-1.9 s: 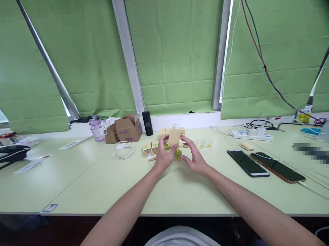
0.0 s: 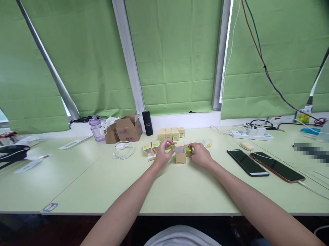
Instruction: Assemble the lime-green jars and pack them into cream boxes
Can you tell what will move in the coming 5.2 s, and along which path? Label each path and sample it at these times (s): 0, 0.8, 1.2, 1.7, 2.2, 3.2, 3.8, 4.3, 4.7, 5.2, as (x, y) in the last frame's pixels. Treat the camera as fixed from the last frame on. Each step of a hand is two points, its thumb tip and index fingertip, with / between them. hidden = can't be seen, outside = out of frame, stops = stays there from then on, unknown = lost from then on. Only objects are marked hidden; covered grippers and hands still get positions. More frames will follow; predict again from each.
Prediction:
assembled lime-green jar: (189, 151) (189, 151) (189, 150) (191, 140) (183, 140) (181, 147) (180, 150) (179, 151) stops
right hand: (194, 154)/(188, 149) (194, 155)/(188, 148) (192, 154)/(188, 148) (192, 142)/(192, 136) (185, 144)/(185, 137) (184, 151)/(181, 142) (183, 155)/(181, 149) (182, 149)/(181, 150) stops

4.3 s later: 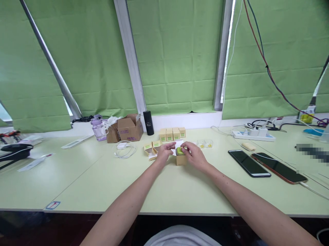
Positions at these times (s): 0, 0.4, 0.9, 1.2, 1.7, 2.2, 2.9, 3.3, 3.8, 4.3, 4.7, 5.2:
left hand: (173, 154)/(177, 143) (173, 154)/(177, 143) (173, 154)/(177, 143) (173, 153)/(177, 143) (173, 151)/(176, 143) (175, 151)/(176, 143) (181, 151)/(176, 144) stops
right hand: (183, 149)/(182, 150) (181, 150)/(181, 152) (182, 150)/(180, 152) (186, 147)/(183, 147) (189, 148)/(187, 144) (189, 151)/(188, 145) (189, 151)/(188, 144) (190, 152)/(188, 144) (188, 151)/(187, 144) (183, 150)/(186, 145) stops

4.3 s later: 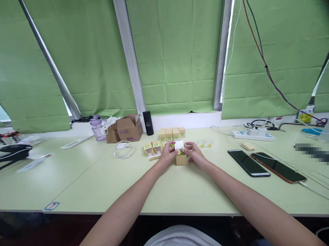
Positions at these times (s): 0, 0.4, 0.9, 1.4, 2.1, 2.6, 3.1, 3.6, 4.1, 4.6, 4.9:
left hand: (180, 152)/(176, 144) (181, 152)/(176, 144) (180, 151)/(173, 143) (180, 152)/(176, 147) (179, 153)/(177, 149) (174, 150)/(176, 148) (176, 154)/(178, 154) (176, 155)/(178, 156) (175, 156)/(176, 157) (175, 157)/(176, 158) (175, 152)/(178, 152)
right hand: (183, 149)/(185, 145) (182, 150)/(185, 145) (182, 150)/(184, 145) (182, 150)/(185, 145) (186, 148)/(185, 146) (185, 151)/(184, 151) (186, 152)/(184, 153) (186, 154)/(185, 155) stops

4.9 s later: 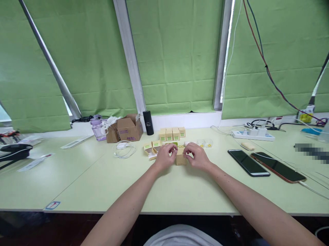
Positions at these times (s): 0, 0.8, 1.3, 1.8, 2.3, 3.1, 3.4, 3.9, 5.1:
cream box with green label: (181, 158) (180, 157) (181, 155) (181, 154) (181, 153) (186, 131) (184, 135) (184, 135) (181, 133)
right hand: (188, 156)/(186, 156) (185, 159)/(182, 146) (190, 153)/(187, 145) (191, 153)/(188, 148) (186, 161)/(186, 148) (188, 132)/(190, 125) (186, 138)/(187, 131) (187, 140)/(185, 138) (187, 136)/(185, 134)

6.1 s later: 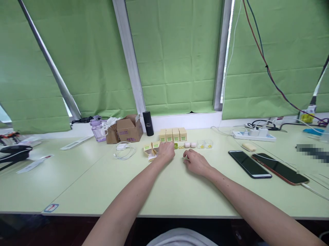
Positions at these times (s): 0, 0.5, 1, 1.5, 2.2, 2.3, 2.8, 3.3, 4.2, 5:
lime-green jar shell: (175, 146) (176, 147) (182, 152) (180, 151) (181, 150) (181, 150) (180, 149) (180, 149) (182, 148) (174, 145)
left hand: (173, 149)/(173, 149) (172, 148)/(174, 150) (177, 156)/(179, 158) (176, 155)/(178, 149) (177, 156)/(180, 148) (177, 155)/(180, 148) (178, 150)/(178, 146) (177, 149)/(176, 149) (177, 153)/(178, 145) (174, 150)/(172, 141)
right hand: (187, 161)/(185, 158) (186, 160)/(184, 158) (185, 157)/(184, 148) (183, 156)/(183, 149) (183, 155)/(183, 146) (183, 154)/(183, 146) (183, 155)/(182, 143) (183, 155)/(180, 145) (183, 151)/(182, 147) (188, 152)/(185, 152)

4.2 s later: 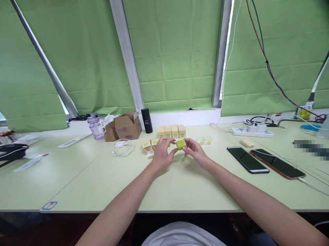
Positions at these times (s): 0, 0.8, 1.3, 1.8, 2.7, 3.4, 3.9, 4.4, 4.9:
lime-green jar shell: (181, 144) (173, 142) (173, 143) (172, 143) (174, 144) (175, 146) (176, 146) stops
left hand: (176, 149)/(177, 142) (173, 147)/(171, 138) (173, 149)/(169, 139) (173, 148)/(169, 139) (174, 149)/(171, 140) (175, 151)/(174, 141) (176, 151)/(174, 142) (176, 152)/(176, 143) (177, 153)/(178, 144)
right hand: (182, 147)/(181, 143) (187, 149)/(184, 149) (187, 149)/(183, 150) (187, 152)/(186, 153) (183, 144)/(182, 145) (186, 141)/(186, 146) (184, 145)/(184, 143) (182, 148)/(181, 146) (183, 147)/(179, 147)

